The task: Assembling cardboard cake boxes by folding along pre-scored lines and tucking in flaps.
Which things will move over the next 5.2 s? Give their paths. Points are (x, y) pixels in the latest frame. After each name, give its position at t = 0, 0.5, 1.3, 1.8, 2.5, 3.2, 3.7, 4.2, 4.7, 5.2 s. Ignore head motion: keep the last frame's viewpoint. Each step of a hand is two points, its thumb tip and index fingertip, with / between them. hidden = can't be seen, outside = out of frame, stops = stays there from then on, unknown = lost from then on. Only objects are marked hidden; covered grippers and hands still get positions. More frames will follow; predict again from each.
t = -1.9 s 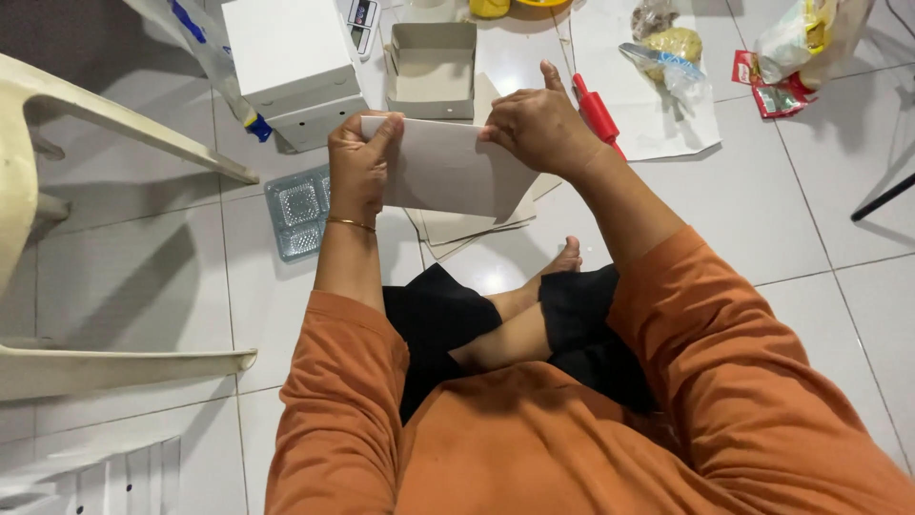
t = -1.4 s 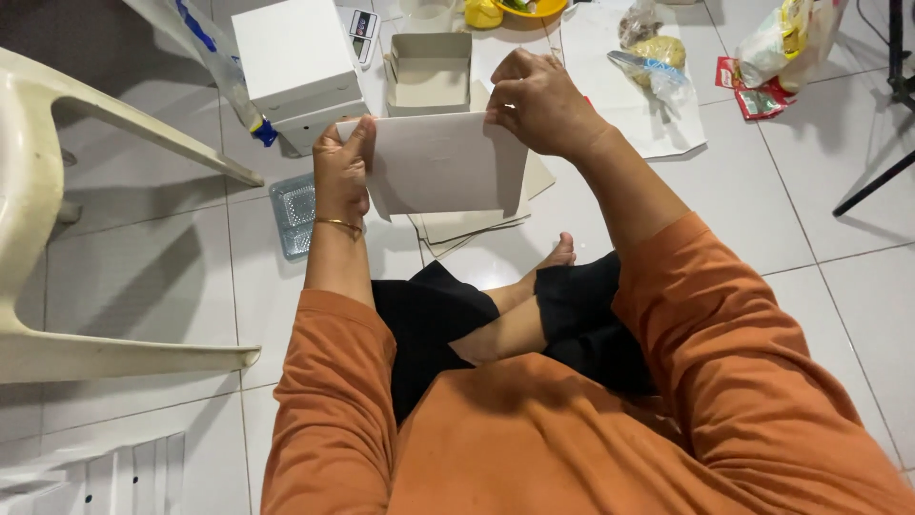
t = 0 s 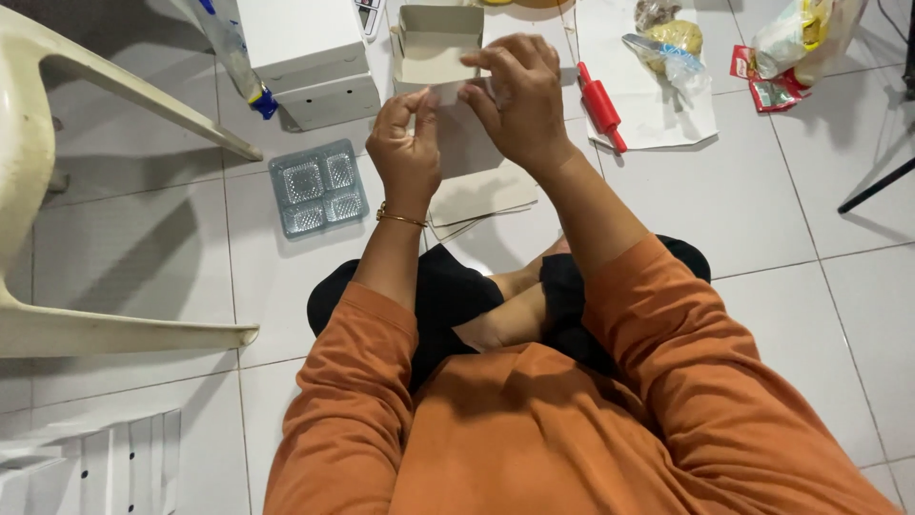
white cardboard box lid blank: (460, 132) (460, 131) (461, 122) (454, 129) (465, 126) (470, 130) (463, 147) (499, 115) (487, 71) (426, 80)
left hand: (433, 99)/(434, 103) (382, 112)/(392, 115) (425, 105)/(414, 73) (381, 128)/(330, 100) (452, 108)/(450, 100) (379, 132)/(388, 128) (364, 126)/(363, 102) (450, 124)/(441, 144) (459, 144)/(454, 113) (453, 117)/(455, 118)
right hand: (459, 88)/(465, 62) (518, 58)/(534, 30) (440, 95)/(442, 52) (516, 79)/(514, 82) (454, 102)/(465, 101) (530, 50)/(517, 54) (519, 104)/(502, 48) (484, 115)/(466, 96) (466, 149)/(472, 118) (494, 123)/(494, 114)

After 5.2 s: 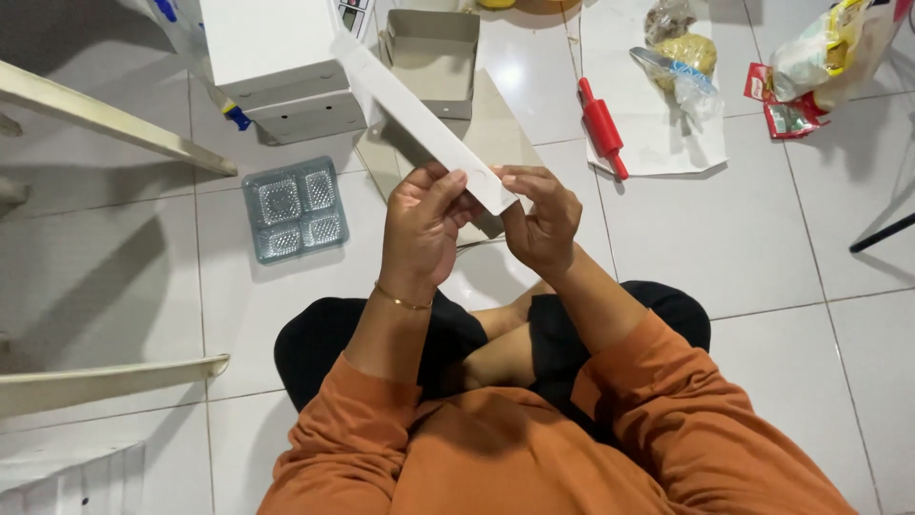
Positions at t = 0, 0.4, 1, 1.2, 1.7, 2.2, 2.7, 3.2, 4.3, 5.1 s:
white cardboard box lid blank: (426, 136) (380, 128) (400, 135) (387, 135) (376, 136) (408, 137) (442, 145) (445, 185) (458, 203) (431, 172)
left hand: (455, 174)/(457, 173) (472, 159)/(469, 161) (471, 169)/(464, 163) (469, 170)/(459, 165) (484, 212)/(475, 223) (451, 166)/(455, 162) (393, 154)/(392, 148) (427, 209)/(434, 206) (415, 190)/(424, 203) (385, 154)/(344, 120)
right hand: (501, 187)/(502, 180) (499, 163)/(508, 156) (502, 170)/(495, 166) (485, 171)/(497, 156) (432, 193)/(487, 108) (477, 155)/(464, 129) (461, 216)/(462, 211) (440, 203)/(425, 171) (425, 204)/(438, 190) (473, 155)/(475, 148)

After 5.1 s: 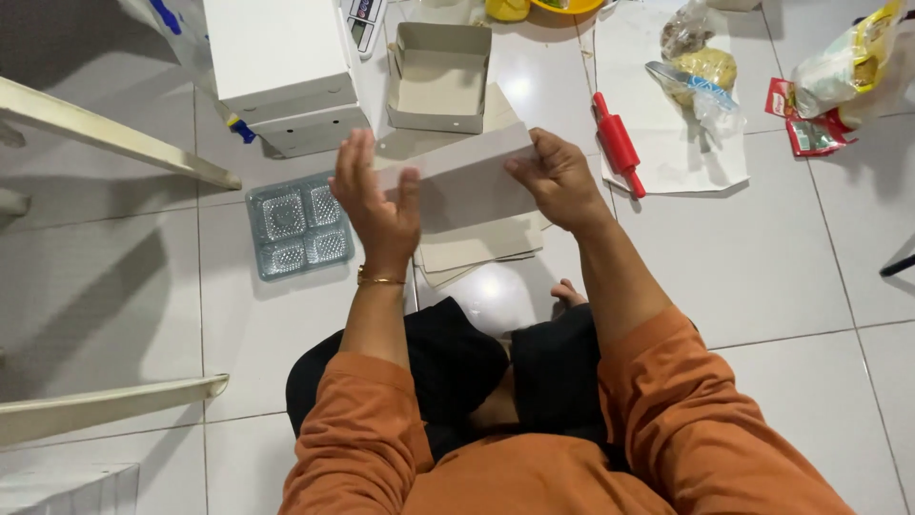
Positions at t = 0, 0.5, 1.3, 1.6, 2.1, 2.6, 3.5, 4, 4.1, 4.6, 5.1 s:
white cardboard box lid blank: (460, 183) (440, 175) (460, 208) (457, 206) (445, 207) (431, 203) (426, 197) (425, 189) (424, 193) (420, 198) (462, 149)
left hand: (413, 166)/(370, 129) (425, 169)/(421, 172) (457, 192)/(454, 189) (452, 191)/(455, 193) (460, 189)/(455, 191) (458, 192)/(462, 194) (454, 191)/(462, 197) (443, 190)/(448, 191) (447, 193)/(449, 194) (453, 193)/(459, 194) (442, 189)/(446, 174)
right hand: (505, 165)/(507, 158) (434, 208)/(465, 162) (460, 176)/(463, 177) (465, 174)/(463, 177) (468, 180)/(468, 180) (464, 181)/(466, 182) (461, 187)/(461, 183) (456, 189)/(454, 187) (462, 180)/(457, 184) stops

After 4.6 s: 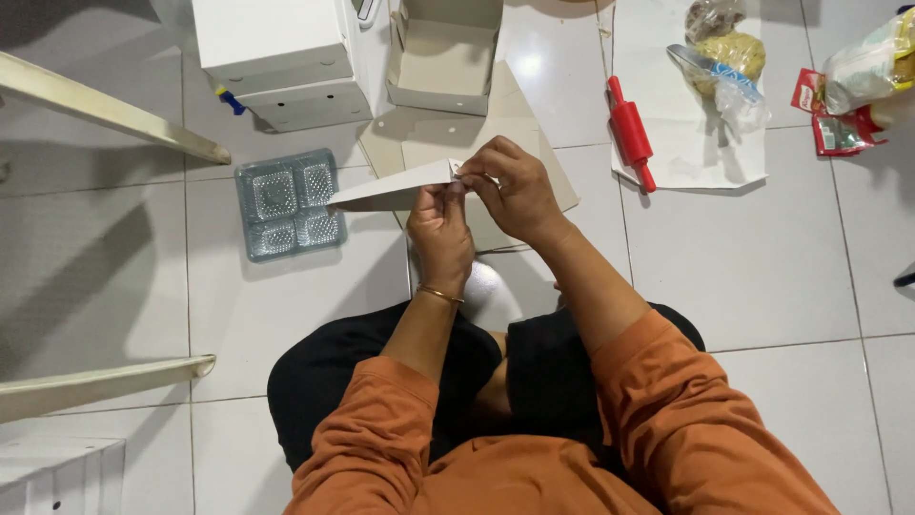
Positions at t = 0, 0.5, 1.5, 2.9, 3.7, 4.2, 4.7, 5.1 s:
white cardboard box lid blank: (422, 189) (469, 138) (396, 118) (367, 132) (367, 112) (485, 79) (476, 82) (473, 76)
left hand: (457, 184)/(464, 186) (446, 180)/(451, 164) (462, 183)/(450, 167) (443, 173)/(442, 174) (478, 184)/(465, 183) (471, 195)/(483, 188) stops
right hand: (467, 172)/(465, 177) (466, 175)/(466, 181) (462, 185)/(466, 146) (471, 187)/(468, 176) (452, 203)/(472, 175) (480, 183)/(487, 173) (498, 153)/(494, 172) (501, 153)/(495, 164)

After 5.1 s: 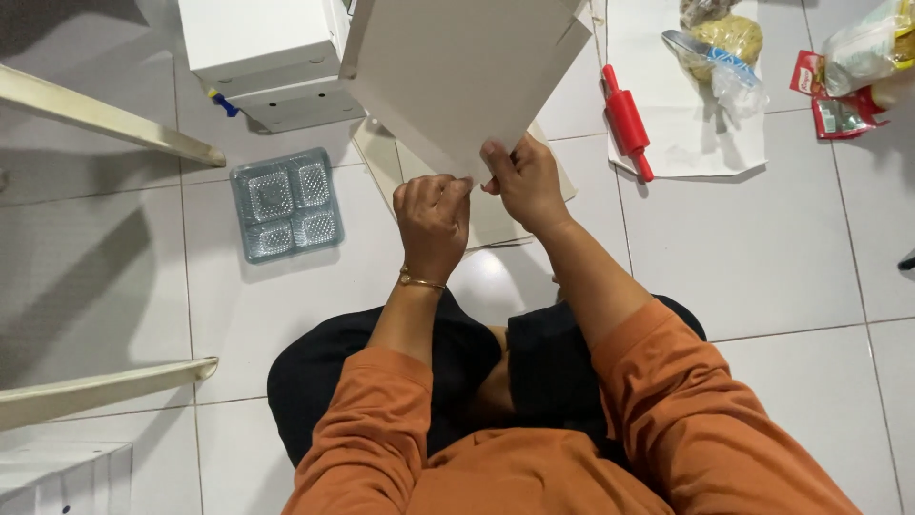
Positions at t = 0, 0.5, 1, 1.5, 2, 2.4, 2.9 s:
white cardboard box lid blank: (460, 64) (424, 97) (442, 130) (397, 171) (384, 204) (385, 179) (391, 166)
left hand: (464, 183)/(471, 185) (459, 187)/(463, 180) (458, 195)/(449, 182) (466, 203)/(450, 175) (470, 203)/(455, 190) stops
right hand: (492, 144)/(487, 155) (482, 177)/(480, 132) (478, 187)/(473, 145) (479, 186)/(464, 147) (478, 190)/(460, 157) (475, 192)/(462, 167) (470, 191)/(466, 180)

